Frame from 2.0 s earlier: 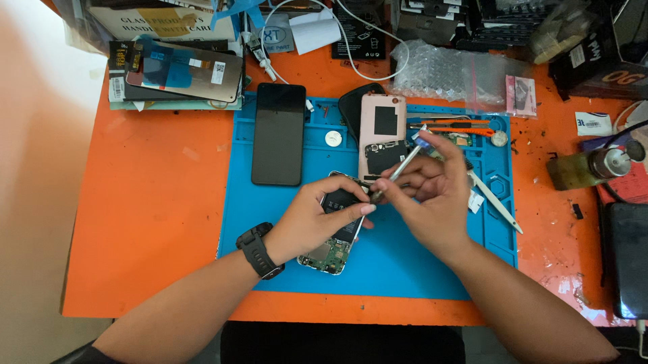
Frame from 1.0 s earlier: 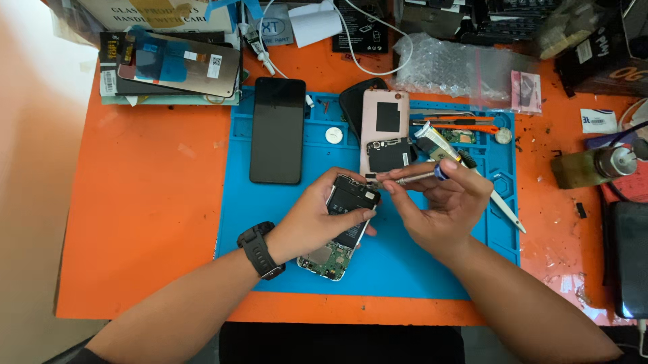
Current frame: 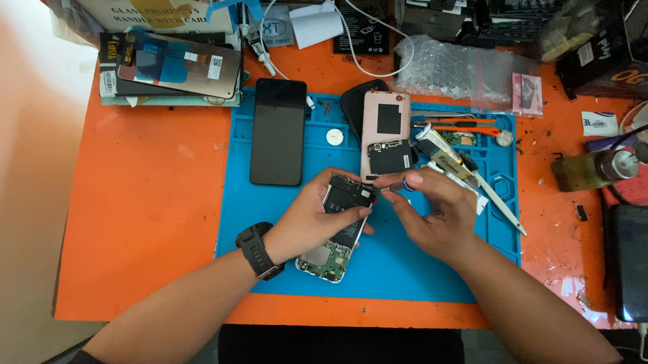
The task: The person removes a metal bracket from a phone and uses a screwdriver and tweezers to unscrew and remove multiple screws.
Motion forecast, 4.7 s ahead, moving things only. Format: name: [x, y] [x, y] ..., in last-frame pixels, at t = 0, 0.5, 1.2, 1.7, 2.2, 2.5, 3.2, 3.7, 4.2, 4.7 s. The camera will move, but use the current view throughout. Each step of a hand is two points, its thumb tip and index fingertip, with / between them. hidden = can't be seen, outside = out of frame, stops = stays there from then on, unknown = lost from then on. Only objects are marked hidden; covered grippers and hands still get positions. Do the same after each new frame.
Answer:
silver screwdriver with blue cap: [395, 187] [400, 192] [411, 186] [408, 185] [408, 186] [411, 191] [403, 195] [396, 193] [407, 191] [409, 190]
right hand: [387, 194]/[411, 175] [393, 196]/[417, 184] [400, 191]/[439, 174] [397, 191]/[436, 173] [398, 192]/[436, 176] [402, 195]/[440, 182] [396, 199]/[424, 186] [384, 199]/[409, 182] [405, 195]/[432, 179] [415, 196]/[433, 180]

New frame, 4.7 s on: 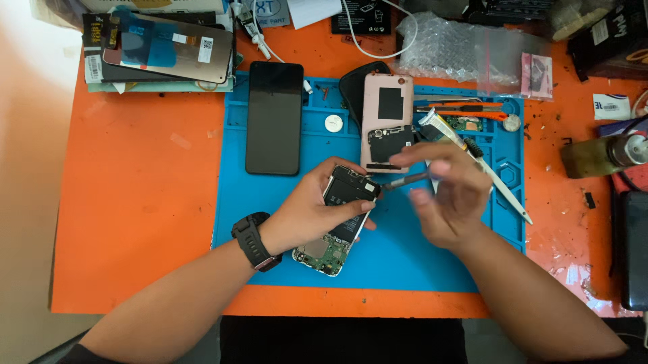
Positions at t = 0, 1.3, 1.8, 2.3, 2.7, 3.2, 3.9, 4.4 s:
silver screwdriver with blue cap: [410, 179] [411, 167] [425, 150] [421, 151] [407, 161] [411, 165] [388, 188] [396, 178]
left hand: [371, 211]/[372, 179] [371, 206]/[371, 173] [368, 199]/[372, 179] [369, 192]/[373, 188] [373, 201]/[366, 176] [375, 212]/[372, 176] [365, 205]/[365, 175] [373, 217]/[374, 184]
right hand: [416, 185]/[436, 168] [402, 177]/[441, 142] [413, 160]/[467, 110] [409, 163]/[464, 110] [391, 175]/[447, 122] [392, 174]/[453, 145] [377, 190]/[396, 187] [387, 184]/[420, 170]

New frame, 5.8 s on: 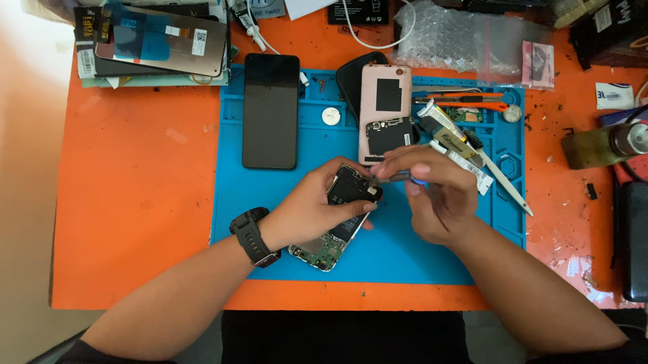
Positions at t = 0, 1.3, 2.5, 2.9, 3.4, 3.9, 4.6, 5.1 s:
silver screwdriver with blue cap: [398, 177] [389, 170] [408, 144] [403, 148] [393, 151] [401, 154] [398, 144] [424, 138]
left hand: [375, 209]/[377, 176] [375, 210]/[378, 180] [376, 195]/[380, 188] [374, 193]/[374, 188] [381, 213]/[374, 168] [375, 215]/[369, 170] stops
right hand: [410, 180]/[412, 173] [380, 181]/[407, 156] [399, 153]/[445, 101] [395, 158]/[434, 101] [387, 160]/[414, 105] [395, 164]/[434, 109] [393, 149]/[419, 99] [424, 142]/[394, 143]

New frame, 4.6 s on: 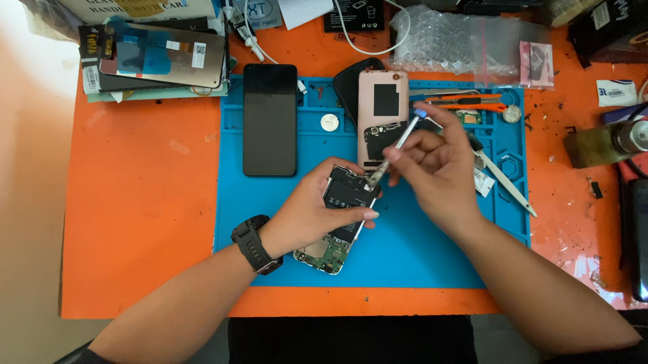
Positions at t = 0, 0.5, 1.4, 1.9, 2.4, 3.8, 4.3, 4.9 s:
opened phone with exposed battery and circuit board: [336, 220] [335, 220] [329, 220] [312, 200] [317, 209] [312, 230] [315, 227] [305, 189]
silver screwdriver with blue cap: [396, 149] [421, 143] [374, 160] [377, 186] [391, 172] [365, 190] [369, 176] [384, 188]
left hand: [375, 223]/[369, 179] [374, 222]/[366, 178] [366, 213]/[358, 172] [345, 194]/[336, 154] [352, 205]/[348, 165] [351, 228]/[355, 195] [353, 223]/[357, 186] [328, 167]/[320, 133]
right hand: [391, 154]/[415, 104] [421, 147]/[391, 149] [368, 187]/[373, 181] [373, 203]/[374, 202] [377, 193]/[372, 188] [366, 208]/[364, 205] [364, 199]/[362, 193] [386, 190]/[378, 183]

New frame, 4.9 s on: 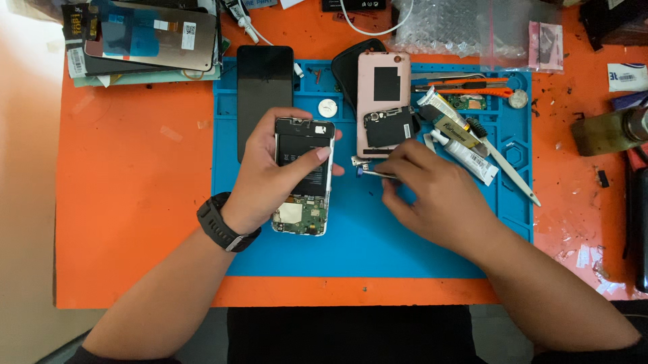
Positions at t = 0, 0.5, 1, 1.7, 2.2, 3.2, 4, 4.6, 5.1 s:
opened phone with exposed battery and circuit board: [303, 177] [305, 176] [326, 179] [334, 181] [318, 172] [315, 179] [319, 200] stops
silver screwdriver with blue cap: [385, 175] [385, 179] hidden hidden [399, 180] [399, 180] hidden hidden hidden
metal tweezers: [429, 143] [429, 143] [429, 143] [429, 143] [429, 143] [432, 154] [428, 182] [422, 177] [421, 184]
left hand: [327, 154]/[318, 117] [327, 151]/[316, 116] [333, 155]/[319, 130] [338, 159]/[329, 131] [335, 154]/[335, 131] [334, 156]/[330, 138] [347, 187]/[358, 173] stops
right hand: [387, 177]/[379, 170] [390, 180]/[384, 175] [350, 222]/[342, 181] [362, 207]/[346, 176] [429, 206]/[451, 189] [399, 165]/[414, 143] [388, 188]/[392, 180] [382, 178]/[384, 178] [378, 184]/[382, 183]

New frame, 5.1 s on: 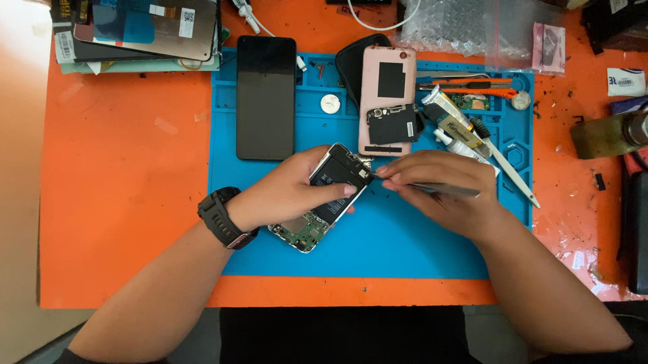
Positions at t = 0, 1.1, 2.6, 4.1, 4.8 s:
metal tweezers: [429, 186] [431, 197] [437, 183] [435, 131] [475, 135]
left hand: [354, 191]/[361, 176] [356, 191]/[363, 174] [357, 190]/[360, 180] [359, 179]/[360, 156] [357, 178]/[357, 157]
right hand: [383, 184]/[389, 184] [389, 186]/[385, 188] [394, 193]/[399, 180] [413, 136]/[427, 131] [441, 163]/[447, 158]

